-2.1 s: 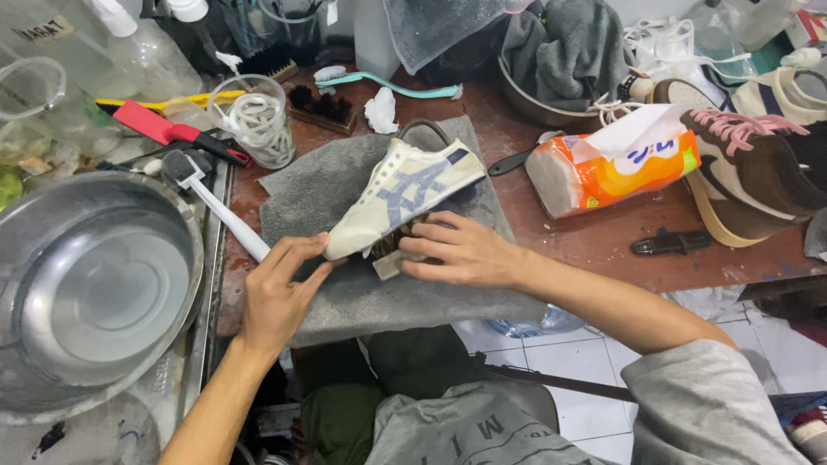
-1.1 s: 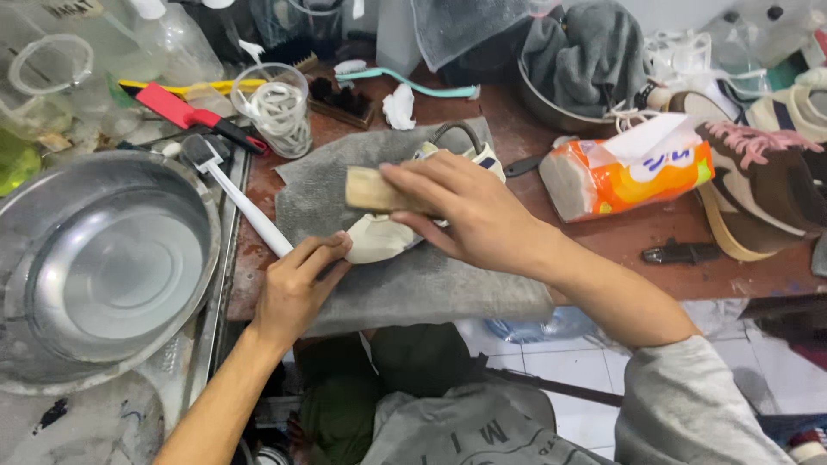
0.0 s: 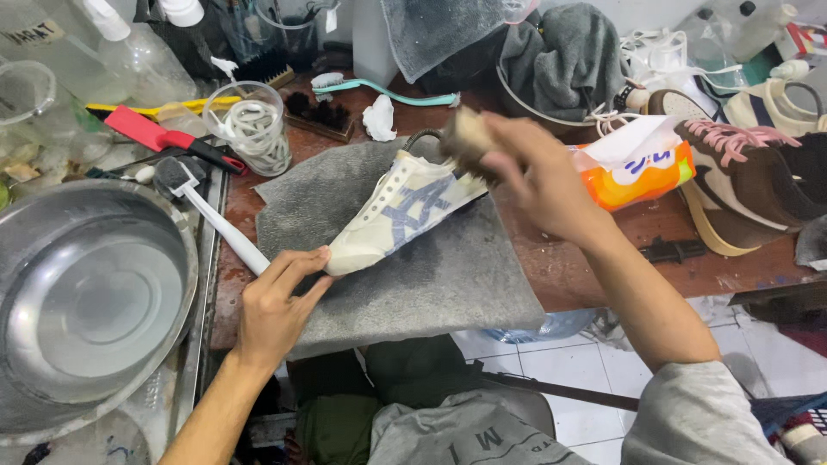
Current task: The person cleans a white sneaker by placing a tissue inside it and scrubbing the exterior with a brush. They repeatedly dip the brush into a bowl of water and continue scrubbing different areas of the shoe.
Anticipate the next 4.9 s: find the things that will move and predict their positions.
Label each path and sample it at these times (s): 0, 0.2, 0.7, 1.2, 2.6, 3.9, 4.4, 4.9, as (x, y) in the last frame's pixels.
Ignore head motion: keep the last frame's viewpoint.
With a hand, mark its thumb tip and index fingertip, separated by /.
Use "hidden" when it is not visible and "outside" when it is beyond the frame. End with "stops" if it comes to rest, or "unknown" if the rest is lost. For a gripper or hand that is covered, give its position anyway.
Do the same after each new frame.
wooden block scrub brush: (473, 142) (474, 139) (460, 148) (444, 150) (525, 243) hidden hidden (547, 249)
white tissue sheet: (631, 139) (631, 139) (631, 139) (631, 139) (631, 139) (480, 299) (420, 320) (413, 282)
left hand: (333, 271)/(328, 263) (335, 270)/(328, 262) (335, 273)/(330, 265) (337, 272)/(332, 264) (324, 260)/(322, 253) (467, 338)/(436, 247) (394, 266)/(395, 257) (366, 233)/(366, 229)
right hand: (483, 161)/(483, 122) (484, 151)/(479, 112) (472, 156)/(458, 121) (456, 153)/(437, 122) (527, 269)/(533, 218) (468, 284)/(467, 271) (464, 311)/(466, 275) (470, 311)/(464, 249)

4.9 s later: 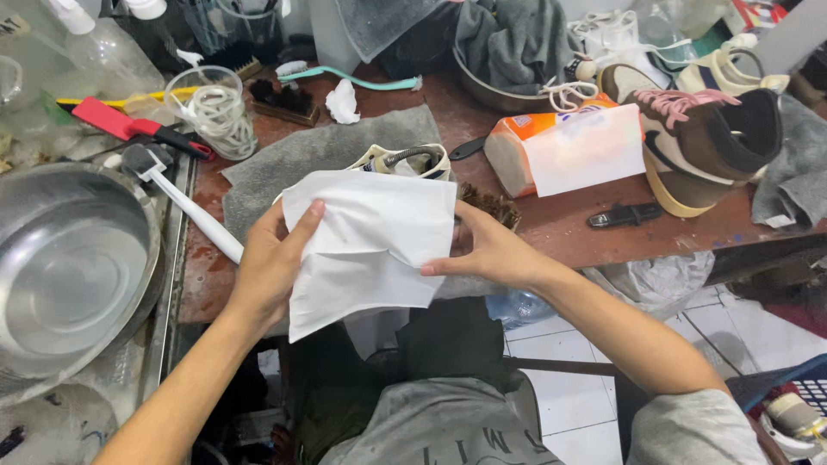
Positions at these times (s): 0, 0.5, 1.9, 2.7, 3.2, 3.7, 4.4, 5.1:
white sneaker with blue stripes: (388, 164) (388, 164) (358, 172) (361, 176) (357, 182) (351, 190) stops
wooden block scrub brush: (488, 207) (488, 207) (488, 207) (488, 207) (488, 207) (488, 207) (392, 151) (9, 297)
white tissue sheet: (370, 248) (382, 258) (364, 215) (354, 215) stops
left hand: (320, 200)/(324, 200) (352, 288)/(341, 249) (303, 209)/(305, 201) (296, 199)/(300, 192) (293, 201)/(291, 189) (293, 225)/(284, 187) (294, 310)/(281, 240) unknown
right hand: (424, 272)/(420, 216) (428, 232)/(425, 168) (420, 168)/(419, 165) (406, 191)/(398, 175) (406, 204)/(396, 180) (443, 204)/(442, 173) (400, 182)/(394, 122) (83, 286)/(19, 270)

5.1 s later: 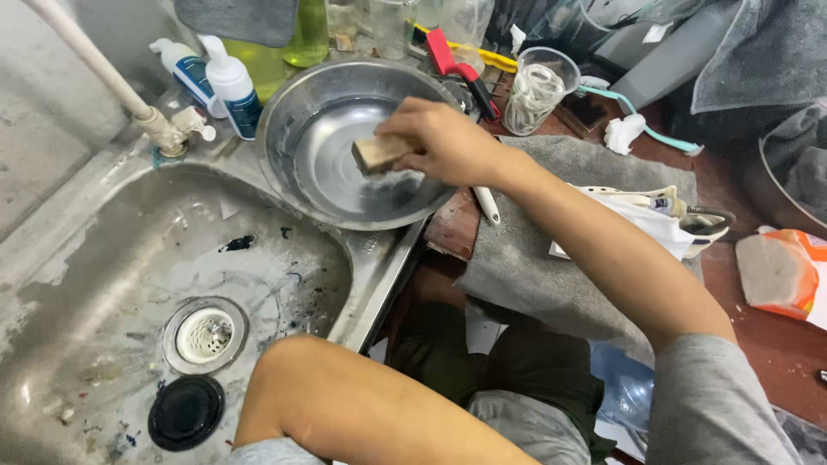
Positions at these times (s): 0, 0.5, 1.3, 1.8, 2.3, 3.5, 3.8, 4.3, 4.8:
white sneaker with blue stripes: (646, 216) (646, 216) (648, 215) (674, 205) (653, 213) (672, 193) (673, 199) (675, 186) (663, 205)
wooden block scrub brush: (385, 154) (415, 129) (718, 234) (732, 181) (681, 153) (626, 198) (619, 187) (657, 193) (603, 169)
white tissue sheet: (640, 229) (640, 229) (640, 229) (660, 213) (642, 221) (629, 227) (629, 228) (641, 216) (644, 223)
right hand: (401, 171)/(378, 135) (414, 151)/(404, 109) (711, 250)/(727, 213) (715, 203)/(741, 163) (669, 172)/(679, 135) (624, 213)/(624, 182) (617, 197)/(616, 170) (652, 210)/(656, 177) (599, 180)/(602, 160)

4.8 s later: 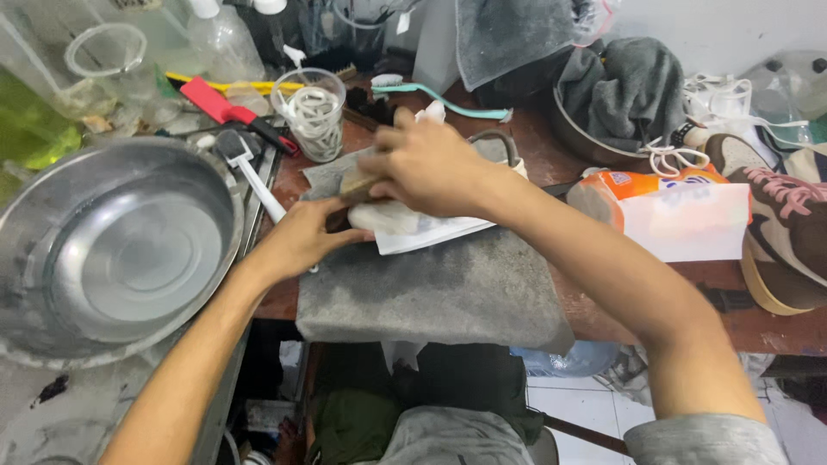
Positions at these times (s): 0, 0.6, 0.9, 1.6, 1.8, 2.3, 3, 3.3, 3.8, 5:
white sneaker with blue stripes: (433, 204) (428, 190) (439, 191) (438, 196) (440, 193) (442, 192) (443, 192) (440, 197) (435, 191) (439, 165)
wooden block scrub brush: (370, 185) (447, 187) (510, 169) (498, 172) (499, 152) (508, 148) (527, 152) (491, 133) (442, 141) (396, 235)
white tissue sheet: (426, 227) (425, 212) (443, 201) (446, 208) (450, 204) (451, 204) (449, 203) (448, 209) (439, 201) (441, 164)
left hand: (382, 231)/(373, 199) (376, 225)/(372, 193) (373, 220)/(371, 194) (380, 230)/(374, 198) (379, 225)/(376, 195) (377, 227)/(374, 198) (378, 225)/(373, 195) (374, 231)/(372, 200) (372, 218)/(369, 193) (365, 201)/(366, 190)
right hand: (374, 196)/(372, 173) (454, 200)/(440, 168) (514, 189)/(506, 153) (497, 186)/(491, 152) (503, 168)/(499, 134) (507, 167)/(504, 122) (526, 173)/(527, 133) (496, 144)/(492, 107) (447, 156)/(442, 121) (410, 245)/(387, 225)

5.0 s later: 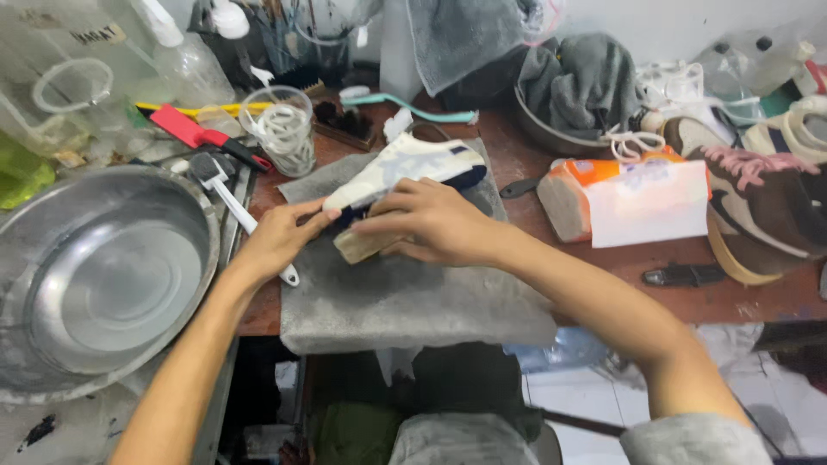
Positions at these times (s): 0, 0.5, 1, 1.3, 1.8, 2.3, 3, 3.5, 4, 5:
white sneaker with blue stripes: (407, 171) (410, 177) (411, 195) (410, 196) (407, 204) (411, 194) (415, 199) (413, 194) (409, 184) (414, 184)
wooden block scrub brush: (368, 240) (407, 205) (437, 138) (439, 117) (375, 146) (431, 130) (451, 142) (471, 153) (464, 176) (414, 241)
white tissue sheet: (404, 168) (404, 175) (411, 197) (411, 199) (408, 207) (410, 196) (414, 202) (413, 196) (408, 186) (412, 187)
left hand: (338, 211)/(339, 201) (355, 227)/(349, 200) (356, 238)/(347, 203) (357, 244)/(348, 209) (354, 248)/(347, 210) (354, 239)/(346, 204) (358, 246)/(351, 209) (357, 240)/(349, 204) (351, 227)/(345, 199) (352, 234)/(347, 201)
right hand: (383, 249)/(358, 231) (411, 223)/(399, 187) (436, 161)/(436, 118) (443, 138)/(443, 94) (387, 155)/(371, 130) (433, 144)/(425, 113) (459, 143)/(445, 124) (475, 157)/(463, 132) (478, 188)/(471, 158) (426, 258)/(418, 262)

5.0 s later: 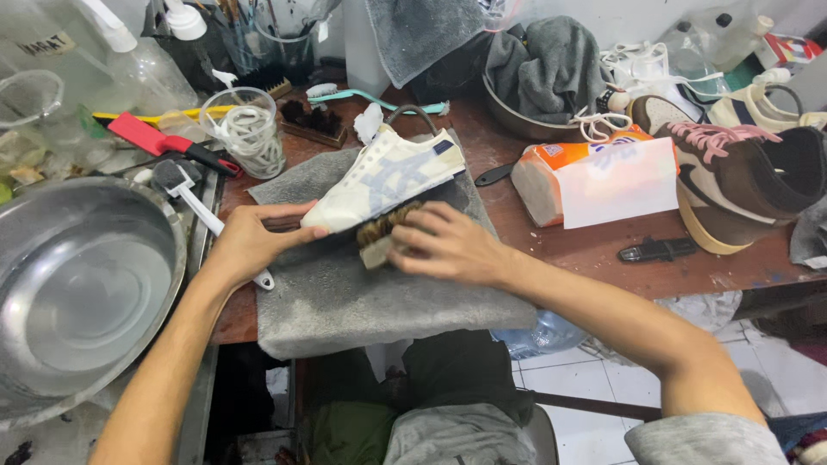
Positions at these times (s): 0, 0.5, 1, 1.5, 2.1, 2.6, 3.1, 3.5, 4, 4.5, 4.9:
white sneaker with blue stripes: (385, 178) (381, 173) (383, 181) (386, 187) (379, 185) (380, 188) (389, 187) (388, 194) (409, 187) (423, 193) (425, 194)
wooden block scrub brush: (388, 235) (451, 190) (466, 140) (441, 119) (416, 155) (399, 176) (485, 219) (522, 243) (520, 244) (523, 252) (458, 236)
white tissue sheet: (382, 181) (379, 175) (383, 183) (386, 190) (376, 189) (367, 198) (389, 192) (390, 202) (421, 200) stops
left hand: (325, 233)/(318, 199) (322, 227)/(313, 200) (327, 237)/(316, 203) (329, 245)/(318, 206) (327, 241)/(315, 205) (329, 242)/(317, 205) (332, 253)/(316, 193) (321, 240)/(302, 178) (405, 216)/(417, 195) (434, 156)/(436, 161) (432, 165)/(427, 165)
right hand: (401, 252)/(393, 257) (460, 203)/(450, 179) (468, 157)/(479, 118) (443, 131)/(440, 100) (426, 165)/(413, 144) (403, 194)/(394, 165) (494, 235)/(491, 187) (523, 266)/(543, 210) (536, 272)/(539, 213) (522, 273)/(529, 233) (461, 262)/(453, 233)

